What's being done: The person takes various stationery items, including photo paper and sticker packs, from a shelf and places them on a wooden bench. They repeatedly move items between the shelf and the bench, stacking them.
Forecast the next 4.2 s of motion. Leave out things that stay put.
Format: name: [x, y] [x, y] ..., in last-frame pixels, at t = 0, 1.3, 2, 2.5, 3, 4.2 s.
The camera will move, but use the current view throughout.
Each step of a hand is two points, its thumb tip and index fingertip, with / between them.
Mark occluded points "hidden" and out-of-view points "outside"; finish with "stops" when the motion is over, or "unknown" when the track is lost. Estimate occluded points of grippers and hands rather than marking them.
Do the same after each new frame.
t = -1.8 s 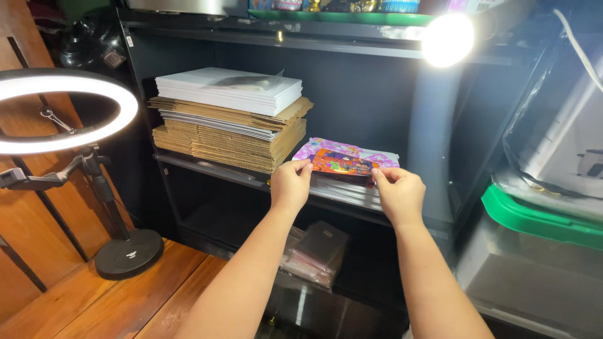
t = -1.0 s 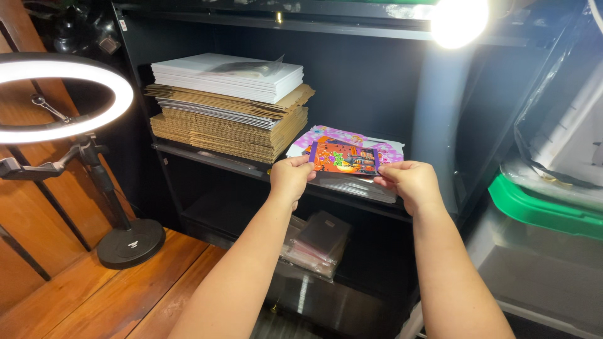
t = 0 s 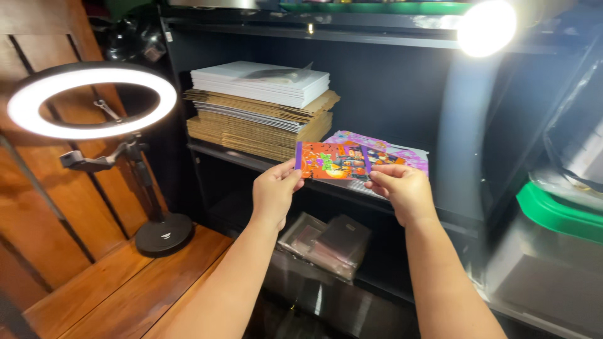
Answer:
orange Halloween packet with haunted house print: [333, 161] outside outside outside outside outside
left hand: [299, 171]/[293, 160] outside outside outside outside outside
right hand: [369, 173]/[373, 168] outside outside outside outside [190, 303]/[186, 295]

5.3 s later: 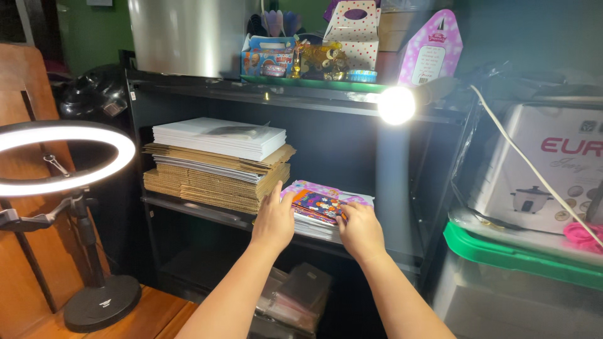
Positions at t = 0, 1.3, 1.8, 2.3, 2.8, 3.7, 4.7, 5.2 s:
purple ghost packet with orange ends: [319, 202] [325, 210] [324, 214] [324, 214] [319, 212] [81, 287] outside outside
left hand: [290, 209]/[293, 195] [296, 212]/[292, 209] [293, 214]/[289, 212] [292, 214]/[290, 212] [285, 215]/[283, 211] [14, 329]/[6, 314] outside outside
right hand: [339, 218]/[341, 208] [355, 221]/[358, 218] [354, 221]/[357, 219] [355, 221]/[358, 218] [351, 221]/[354, 216] [136, 284]/[144, 270] outside outside

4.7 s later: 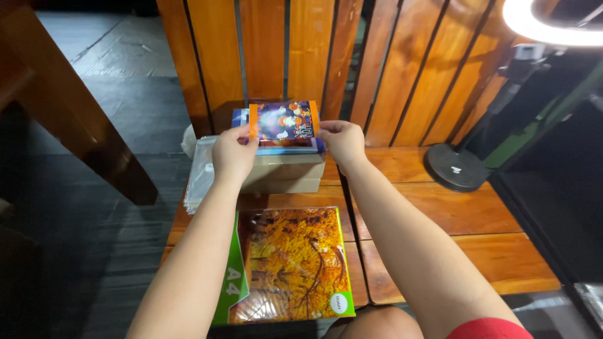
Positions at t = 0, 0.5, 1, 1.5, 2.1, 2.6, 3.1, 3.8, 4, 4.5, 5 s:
purple ghost packet with orange ends: [284, 121] [280, 132] [280, 132] [279, 130] [273, 136] stops
left hand: [257, 140]/[250, 129] [256, 148]/[253, 139] [251, 150]/[254, 146] [249, 148]/[253, 144] [265, 160]/[255, 141] [391, 222]/[387, 198] outside outside outside outside outside
right hand: [318, 132]/[322, 124] [317, 144]/[315, 136] [313, 149]/[310, 145] [313, 150]/[309, 148] [328, 170]/[325, 151] [513, 255]/[515, 247] outside outside outside outside outside

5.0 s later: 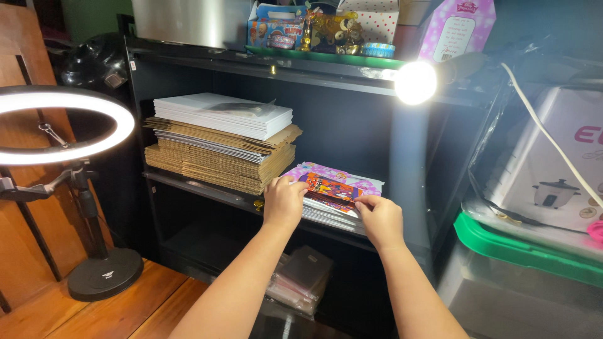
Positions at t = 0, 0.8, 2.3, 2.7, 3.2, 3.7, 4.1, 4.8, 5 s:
orange packet with Halloween lettering and purple ends: [333, 189] [328, 190] [327, 188] [276, 194] [11, 291] outside outside outside outside
left hand: [305, 189]/[307, 187] [302, 193]/[293, 185] [300, 195]/[291, 184] [247, 214]/[237, 195] outside outside outside outside outside
right hand: [358, 204]/[356, 198] [356, 207]/[357, 200] [357, 200]/[361, 189] [315, 210]/[320, 194] [81, 298]/[88, 276] outside outside outside outside

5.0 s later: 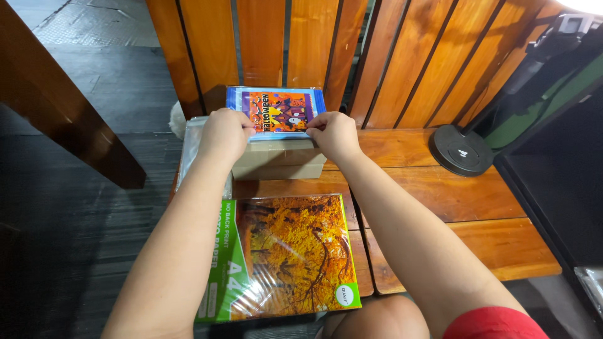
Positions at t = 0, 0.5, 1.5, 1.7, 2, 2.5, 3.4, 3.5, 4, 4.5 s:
left hand: [248, 130]/[252, 125] [245, 133]/[250, 131] [258, 156]/[259, 135] [267, 170]/[258, 136] [320, 185]/[318, 175] [521, 281]/[513, 273] outside outside outside outside
right hand: [308, 130]/[307, 124] [311, 137]/[307, 133] [319, 157]/[308, 137] [323, 158]/[311, 138] [356, 174]/[351, 158] outside outside outside outside outside

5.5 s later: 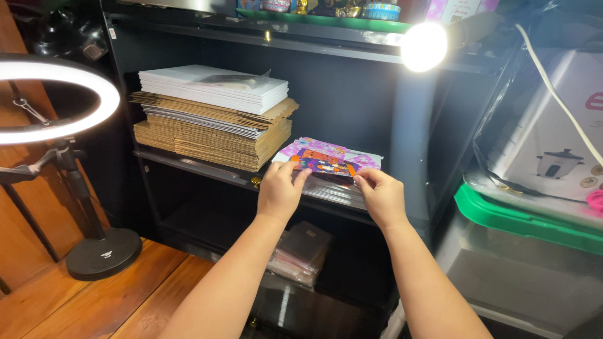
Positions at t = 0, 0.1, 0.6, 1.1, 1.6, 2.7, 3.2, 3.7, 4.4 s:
purple ghost packet with orange ends: [325, 167] [325, 167] [322, 168] [319, 163] [235, 188] outside outside outside outside
left hand: [305, 171]/[296, 166] [301, 167]/[295, 166] [296, 174]/[287, 167] [292, 173]/[282, 163] [207, 218]/[192, 202] outside outside outside outside
right hand: [356, 178]/[355, 174] [356, 179]/[355, 176] [354, 184]/[353, 180] [352, 183]/[353, 179] [283, 200]/[285, 190] outside outside outside outside

